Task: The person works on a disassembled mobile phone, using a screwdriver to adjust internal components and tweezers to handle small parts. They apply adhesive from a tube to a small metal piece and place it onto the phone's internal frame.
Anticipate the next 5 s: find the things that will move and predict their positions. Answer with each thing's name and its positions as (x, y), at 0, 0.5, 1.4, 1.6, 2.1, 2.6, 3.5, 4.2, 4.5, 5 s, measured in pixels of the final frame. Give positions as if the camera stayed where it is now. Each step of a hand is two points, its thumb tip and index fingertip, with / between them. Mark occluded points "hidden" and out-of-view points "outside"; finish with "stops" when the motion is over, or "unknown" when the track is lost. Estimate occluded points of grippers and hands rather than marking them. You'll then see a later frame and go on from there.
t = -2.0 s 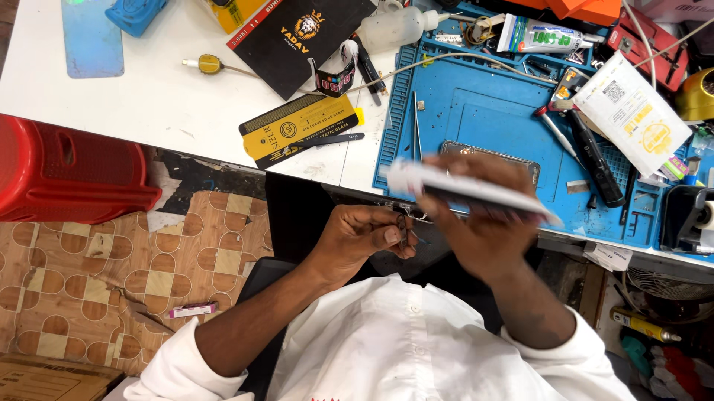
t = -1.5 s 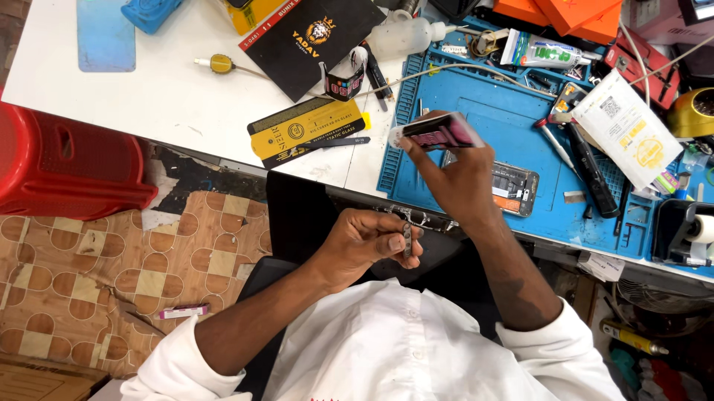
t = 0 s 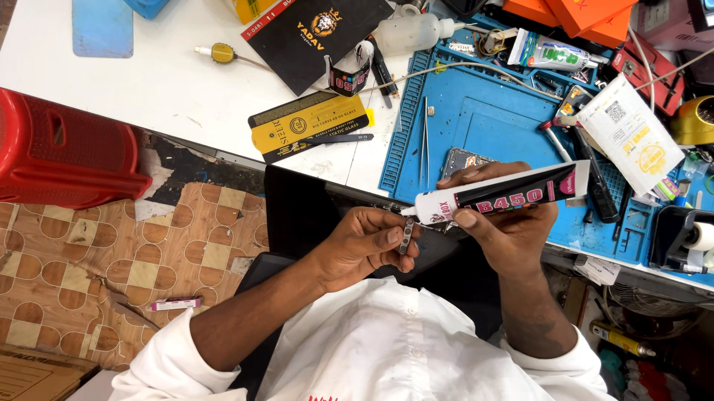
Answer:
black and pink LB450 adhesive tube: (502, 194) (451, 136) (443, 175) (514, 177) (511, 219) (503, 221) (505, 225) (505, 224) (507, 223) (462, 192)
small metal camera lens frame: (406, 236) (407, 243) (380, 212) (380, 209) (395, 223) (397, 225) (396, 224) (396, 225) (396, 225) (392, 221)
left hand: (397, 233)/(413, 236) (398, 239)/(415, 239) (369, 214)/(384, 210) (369, 213)/(384, 209) (385, 226)/(397, 220) stops
right hand: (461, 212)/(475, 184) (415, 146)/(426, 128) (431, 178)/(438, 162) (476, 179)/(481, 162) (478, 231)/(485, 208) (465, 231)/(473, 206) (462, 231)/(476, 210) (464, 231)/(477, 211) (465, 230)/(478, 208) (431, 190)/(446, 172)

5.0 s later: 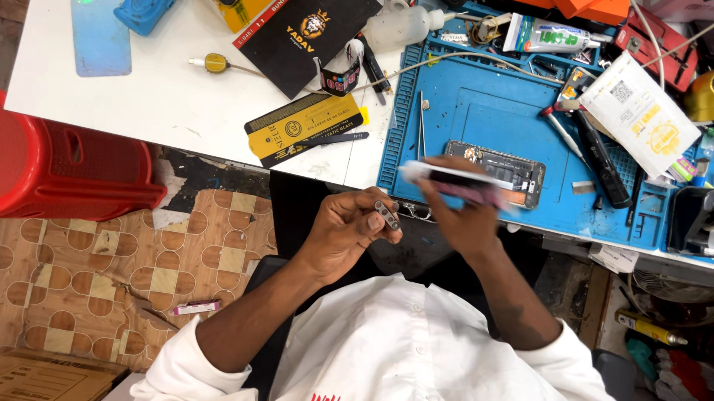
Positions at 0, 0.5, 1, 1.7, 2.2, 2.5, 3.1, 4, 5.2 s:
black and pink LB450 adhesive tube: (457, 184) (477, 205) (474, 295) (467, 291) (466, 291) (468, 292) (466, 288) (456, 219) (500, 197)
small metal camera lens frame: (386, 216) (380, 207) (385, 215) (390, 222) (389, 222) (389, 222) (389, 221) (379, 213) (395, 228)
left hand: (377, 220)/(390, 215) (371, 217)/(381, 204) (379, 222)/(385, 208) (386, 232)/(389, 215) (386, 232)/(389, 215) (385, 233)/(388, 216) (385, 232)/(388, 215) (372, 220)/(380, 210) (386, 229)/(398, 221)
right hand: (426, 183)/(441, 165) (435, 209)/(449, 186) (427, 285)/(464, 262) (419, 277)/(454, 255) (421, 277)/(454, 255) (421, 277)/(454, 256) (422, 277)/(454, 255) (421, 209)/(439, 188) (476, 210)/(481, 186)

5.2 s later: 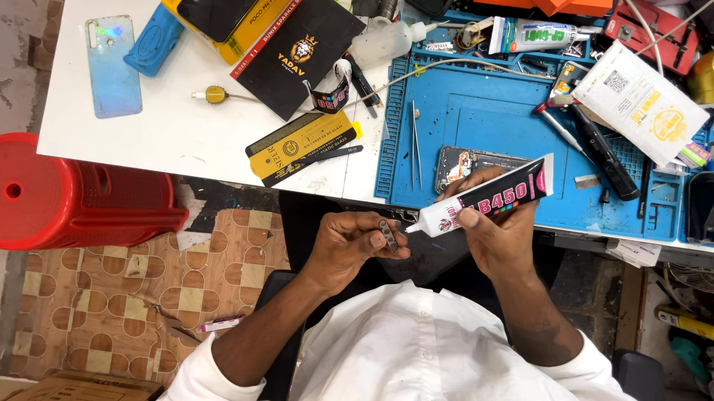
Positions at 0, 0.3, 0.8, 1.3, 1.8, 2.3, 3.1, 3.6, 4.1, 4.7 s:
black and pink LB450 adhesive tube: (488, 198) (483, 202) (479, 203) (481, 205) (481, 205) (482, 202) (459, 167) (477, 180) stops
right hand: (464, 212)/(469, 188) (457, 217)/(466, 193) (453, 218)/(462, 194) (453, 218)/(465, 195) (451, 218)/(463, 196) (453, 215)/(465, 193) (426, 177)/(440, 158) (451, 195)/(456, 173) (446, 201)/(452, 176) (445, 201)/(454, 176)

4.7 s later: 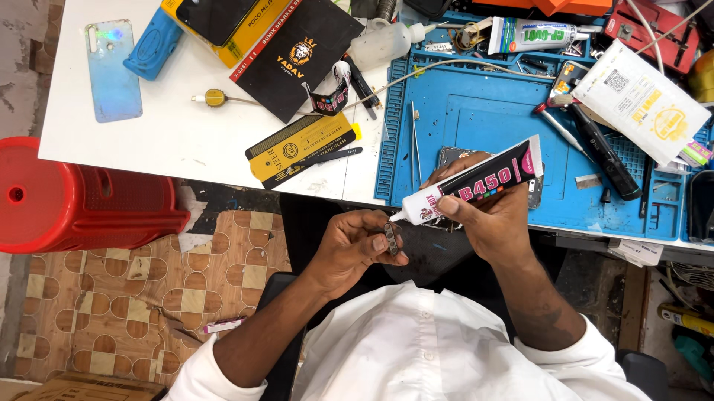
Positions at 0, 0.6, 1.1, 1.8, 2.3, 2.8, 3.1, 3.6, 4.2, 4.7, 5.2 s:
black and pink LB450 adhesive tube: (473, 183) (473, 184) (472, 183) (443, 175) (466, 162) (477, 192) (475, 192) (472, 192) (441, 184) (497, 252) (499, 274)
small metal camera lens frame: (392, 238) (392, 238) (390, 238) (390, 237) (392, 235) (392, 236) (393, 237) (392, 237) (386, 234) stops
left hand: (382, 239)/(392, 232) (383, 238)/(392, 233) (382, 238)/(393, 231) (382, 239)/(391, 234) (382, 238)/(391, 232) (383, 235)/(393, 227) (384, 236)/(392, 231) (384, 236)/(393, 231) (377, 237)/(386, 230) (370, 234)/(378, 220) (374, 237)/(382, 224)
right hand: (443, 201)/(452, 176) (443, 201)/(452, 176) (442, 201)/(452, 176) (410, 180)/(424, 158) (429, 172)/(435, 151) (442, 209)/(443, 185) (440, 209)/(443, 185) (439, 206)/(441, 183) (408, 184)/(418, 164) (462, 253)/(471, 229) (454, 273)/(469, 243)

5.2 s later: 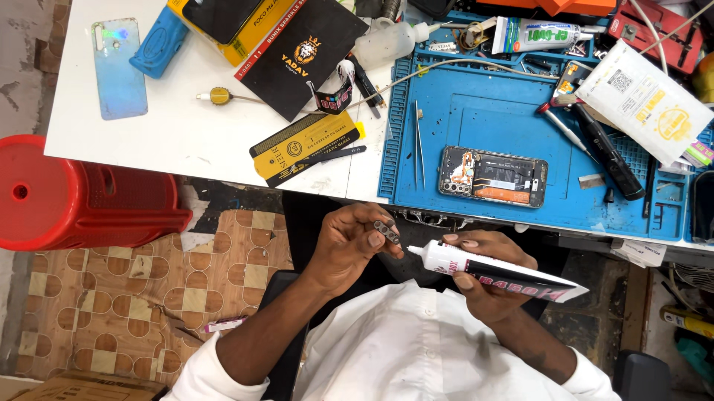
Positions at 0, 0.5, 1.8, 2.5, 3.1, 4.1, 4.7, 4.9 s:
black and pink LB450 adhesive tube: (502, 274) (502, 275) (436, 199) (417, 140) (408, 136) stops
small metal camera lens frame: (386, 232) (389, 234) (384, 228) (372, 212) (373, 211) (391, 226) (437, 235) (434, 234)
left hand: (377, 237)/(385, 223) (379, 239)/(387, 225) (378, 233)/(382, 219) (365, 217)/(373, 209) (370, 220)/(369, 206) (389, 237)/(387, 214) (382, 218)/(374, 206) (410, 236)/(431, 209)
right hand: (456, 273)/(472, 243) (455, 271)/(470, 243) (405, 199)/(415, 180) (392, 161)/(425, 121) (397, 240)/(400, 207) (401, 244)/(403, 229) (451, 239)/(439, 246) (451, 239)/(439, 249)

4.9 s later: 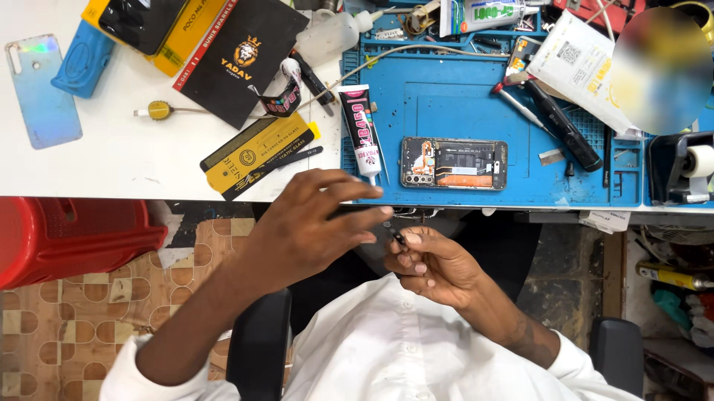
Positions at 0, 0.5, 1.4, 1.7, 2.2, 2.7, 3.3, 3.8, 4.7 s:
small metal camera lens frame: (395, 234) (395, 245) hidden hidden hidden hidden (411, 221) (428, 203) (406, 207)
left hand: (366, 240)/(381, 212) (363, 242)/(380, 228) (363, 220)/(358, 213) (370, 204)/(367, 197) (379, 203)/(371, 197) (364, 212)/(365, 204) (390, 233)/(388, 200) (375, 240)/(361, 228) (383, 225)/(380, 203)
right hand: (412, 236)/(401, 248) (407, 242)/(398, 254) (452, 185)/(454, 186) (451, 181)/(457, 176) (458, 193)/(458, 182) (434, 222)/(427, 208) (419, 228)/(419, 213) (441, 215)/(439, 198) (424, 217)/(419, 198)

